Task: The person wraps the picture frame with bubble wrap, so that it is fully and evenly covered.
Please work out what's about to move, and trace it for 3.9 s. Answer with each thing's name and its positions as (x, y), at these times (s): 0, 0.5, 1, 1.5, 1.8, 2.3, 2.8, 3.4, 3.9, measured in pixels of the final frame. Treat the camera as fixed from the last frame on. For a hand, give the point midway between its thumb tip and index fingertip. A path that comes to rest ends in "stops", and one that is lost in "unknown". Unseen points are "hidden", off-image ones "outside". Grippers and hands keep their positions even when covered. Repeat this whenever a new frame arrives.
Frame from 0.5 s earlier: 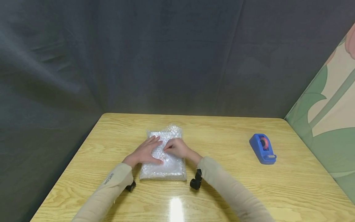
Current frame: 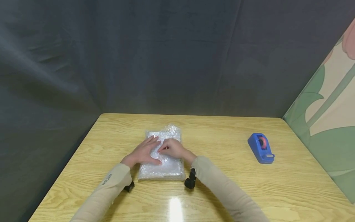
right hand: (163, 153) (164, 151) (171, 153) (169, 152) (165, 151) (161, 154) (161, 153) (182, 151) unknown

